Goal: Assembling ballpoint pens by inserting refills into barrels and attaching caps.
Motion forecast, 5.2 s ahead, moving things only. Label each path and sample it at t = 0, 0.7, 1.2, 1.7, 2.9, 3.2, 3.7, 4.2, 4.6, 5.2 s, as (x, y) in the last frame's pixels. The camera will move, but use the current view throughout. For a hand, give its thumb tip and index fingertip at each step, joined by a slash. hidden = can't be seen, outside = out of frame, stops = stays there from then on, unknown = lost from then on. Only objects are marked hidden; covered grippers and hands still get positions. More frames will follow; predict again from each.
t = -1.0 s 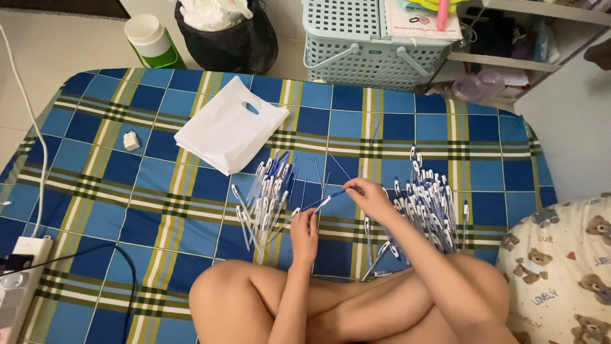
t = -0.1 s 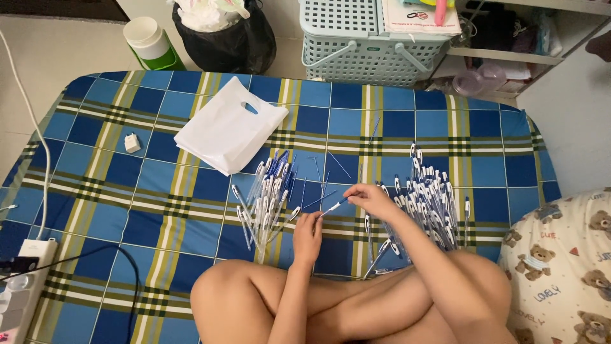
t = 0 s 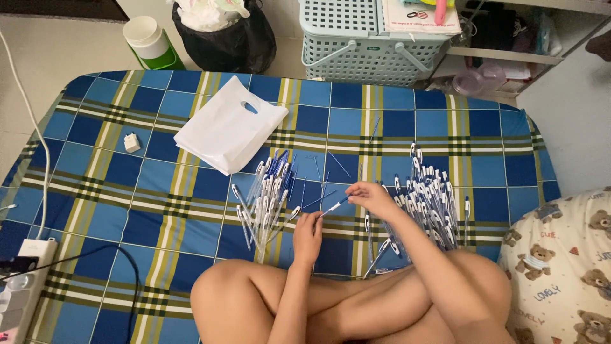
clear pen with white clip and blue tip: (331, 208) (333, 212) (416, 186) hidden hidden hidden hidden hidden hidden hidden
thin blue pen refill: (320, 200) (320, 200) (320, 200) (320, 200) (322, 219) (322, 220) (326, 215) (333, 209) stops
clear pen barrel with white clip: (287, 222) (287, 222) (287, 222) (287, 222) (287, 222) (287, 222) (292, 218) (296, 215) (309, 223) (311, 225)
left hand: (320, 217)/(322, 213) (325, 219)/(329, 216) (304, 228)/(299, 229) (294, 239)/(292, 239) (300, 213)/(294, 210) (301, 213)/(294, 210) (316, 216)/(307, 208) (297, 220)/(293, 209) (312, 221)/(312, 216) (316, 222)/(316, 217)
right hand: (348, 198)/(345, 190) (343, 203)/(338, 196) (409, 183)/(406, 180) (342, 194)/(339, 190) (338, 223)/(336, 223) (338, 222)/(334, 223) (340, 211)/(338, 216) (346, 202)/(341, 211) stops

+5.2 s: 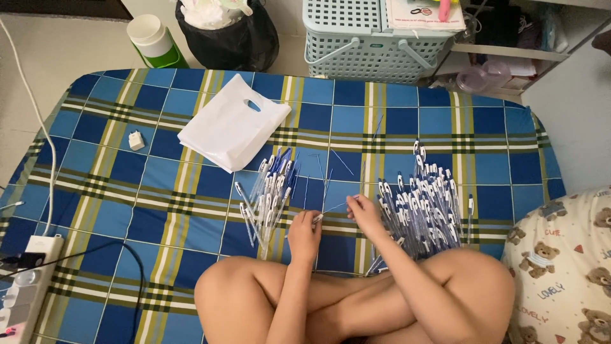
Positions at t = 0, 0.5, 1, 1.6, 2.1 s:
clear pen barrel with white clip: (314, 222) (315, 221) (317, 220) (306, 215) (302, 214)
left hand: (319, 220)/(319, 215) (320, 220)/(319, 215) (322, 220)/(321, 215) (311, 213)/(314, 207) (310, 211)/(313, 206)
right hand: (348, 197)/(347, 205) (346, 198)/(344, 205) (338, 198)/(337, 206) (306, 190)/(299, 189) (303, 194)/(296, 192)

